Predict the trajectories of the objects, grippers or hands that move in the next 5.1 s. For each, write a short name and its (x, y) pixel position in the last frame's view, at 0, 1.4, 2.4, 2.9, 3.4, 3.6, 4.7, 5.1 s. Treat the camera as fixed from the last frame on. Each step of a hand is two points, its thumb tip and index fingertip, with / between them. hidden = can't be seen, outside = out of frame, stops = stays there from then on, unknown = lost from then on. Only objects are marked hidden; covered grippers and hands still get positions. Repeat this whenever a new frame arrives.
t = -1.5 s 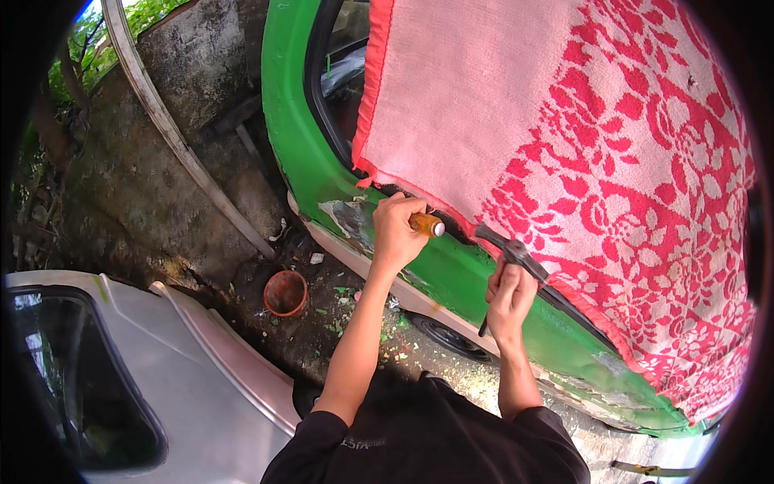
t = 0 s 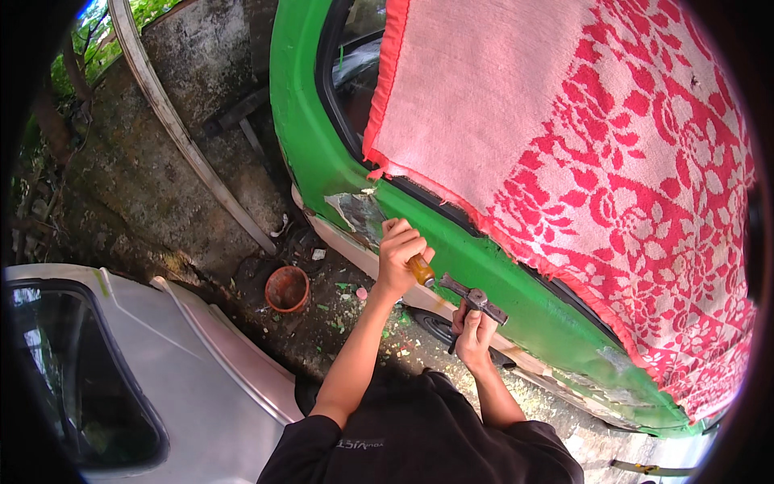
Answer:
metal hammer with black handle: (474, 302) (474, 353) (474, 318) (469, 304) (464, 301) (487, 319) (491, 318) (468, 309)
right hand: (476, 307)/(460, 311) (453, 341)/(451, 342) (459, 329)/(460, 327) (464, 316)/(459, 323) (464, 314)/(460, 313) (476, 319)/(466, 323) (478, 322)/(471, 326) (463, 318)/(461, 323)

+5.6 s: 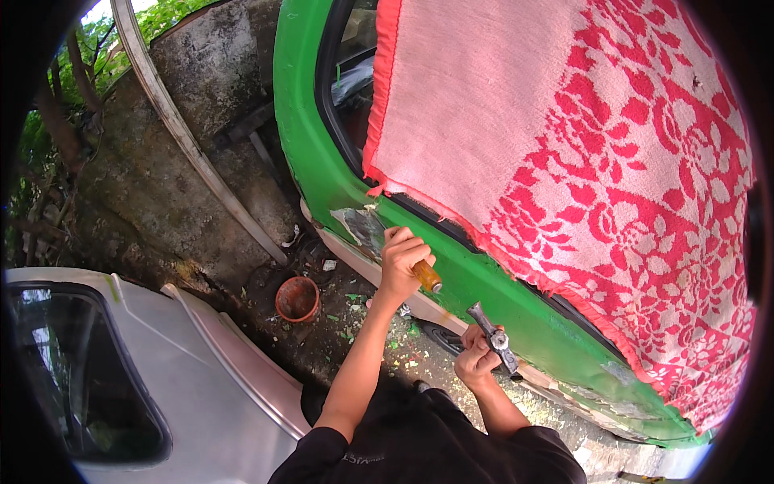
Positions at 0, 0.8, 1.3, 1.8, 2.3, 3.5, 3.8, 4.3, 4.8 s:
chisel with amber handle: (421, 269) (418, 263) (418, 252) (421, 245) (425, 244) (428, 245) (395, 268) (390, 280) (373, 274)
metal hammer with black handle: (493, 340) (504, 321) (483, 294) (475, 286) (502, 297) (517, 291) (501, 297) stops
left hand: (433, 255)/(417, 260) (430, 247)/(413, 256) (432, 241)/(415, 249) (432, 236)/(416, 243) (434, 235)/(417, 241) (431, 248)/(424, 242) (410, 246)/(398, 257) (397, 254)/(386, 269) (383, 251)/(371, 265)
right hand: (466, 325)/(463, 330) (486, 319)/(477, 320) (481, 309)/(477, 315) (473, 294)/(472, 302) (493, 299)/(485, 300) (510, 291)/(496, 305) (495, 298)/(485, 311) (500, 303)/(494, 317) (496, 303)/(490, 316)

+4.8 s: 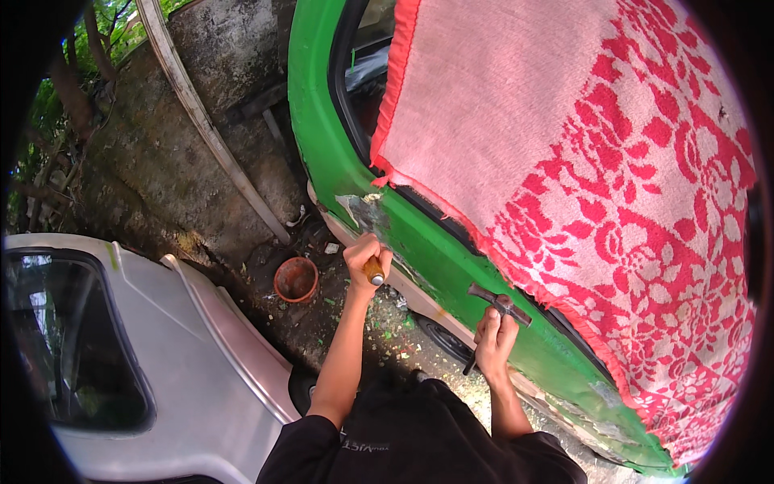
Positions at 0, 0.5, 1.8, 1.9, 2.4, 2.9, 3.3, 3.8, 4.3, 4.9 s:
chisel with amber handle: (371, 265) (385, 273) (418, 262) (416, 261) (411, 259) (417, 270) (413, 271) (414, 273) (398, 267) (410, 255)
metal hammer with black handle: (499, 307) (487, 302) (481, 306) (481, 310) (480, 312) (474, 315) (466, 318) (479, 345) (445, 317) (459, 305)
left hand: (385, 243)/(371, 256) (400, 250)/(388, 262) (426, 264)/(427, 257) (419, 268)/(426, 257) (426, 263)/(423, 252) (439, 247)/(420, 262) (435, 254)/(415, 266) (431, 252)/(411, 267) (422, 253)/(402, 261) (428, 244)/(411, 253)
right hand: (492, 309)/(485, 322) (479, 305)/(473, 319) (472, 310)/(466, 317) (472, 313)/(465, 321) (471, 314)/(464, 324) (463, 319)/(457, 328) (467, 329)/(452, 327) (462, 342)/(459, 344) (443, 331)/(443, 336) (447, 312)/(445, 317)

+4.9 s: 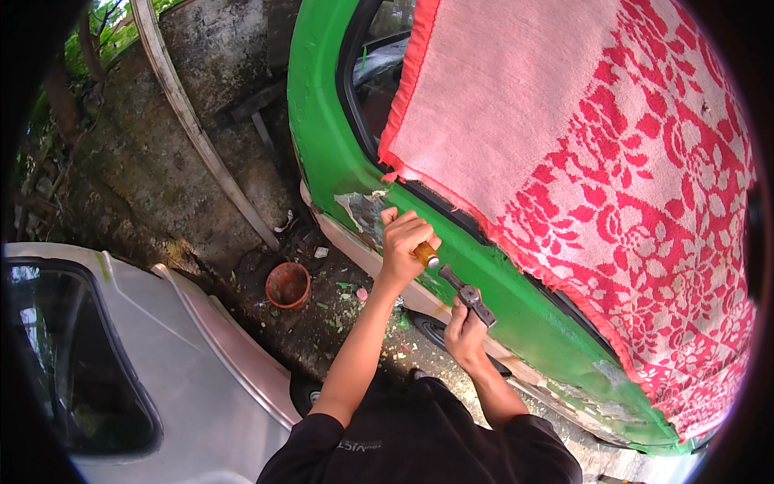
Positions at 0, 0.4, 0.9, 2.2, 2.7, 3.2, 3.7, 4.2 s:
chisel with amber handle: (420, 249) (429, 242) (431, 242) (439, 236) (436, 233) (433, 229) (437, 233) (432, 236)
metal hammer with black handle: (468, 296) (510, 314) (504, 289) (529, 295) (512, 276) (482, 267) (504, 275) (480, 274)
left hand: (437, 238)/(421, 247) (447, 232)/(431, 239) (446, 230)/(430, 238) (450, 228)/(438, 234) (448, 225)/(437, 231) stops
right hand: (458, 303)/(455, 309) (490, 306)/(482, 310) (491, 292)/(484, 295) (501, 280)/(489, 291) (502, 272)/(491, 288) (473, 272)/(472, 280) (492, 273)/(484, 288) (483, 280)/(477, 285)

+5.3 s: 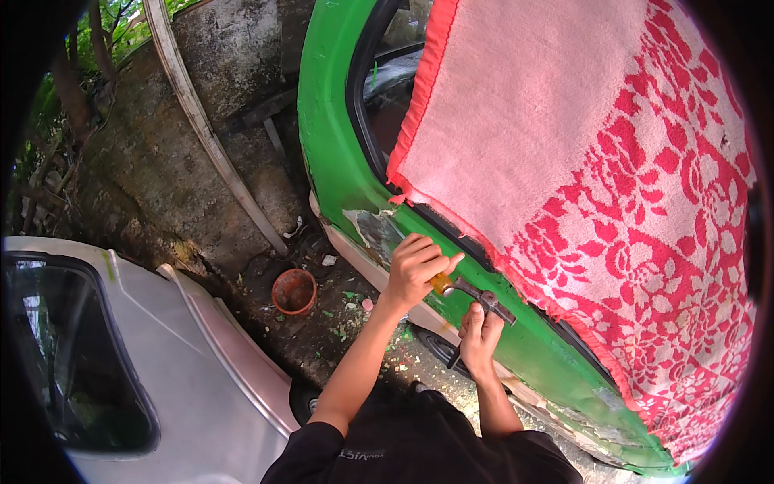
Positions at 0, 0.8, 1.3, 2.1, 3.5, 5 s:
chisel with amber handle: (434, 277) (436, 266) (434, 266) (432, 267) (443, 258) (442, 257)
metal hammer with black handle: (485, 302) (493, 313) (493, 314) (500, 321) (526, 312) (515, 307)
left hand: (453, 253)/(433, 268) (452, 255)/(438, 260) (450, 257)/(435, 262) (449, 256)/(433, 260) (461, 248)/(442, 253) (456, 245)/(439, 251)
right hand: (476, 302)/(469, 317) (481, 314)/(475, 322) (480, 317)/(473, 324) (490, 323)/(480, 337) (501, 304)/(494, 312) (501, 309)/(494, 317)

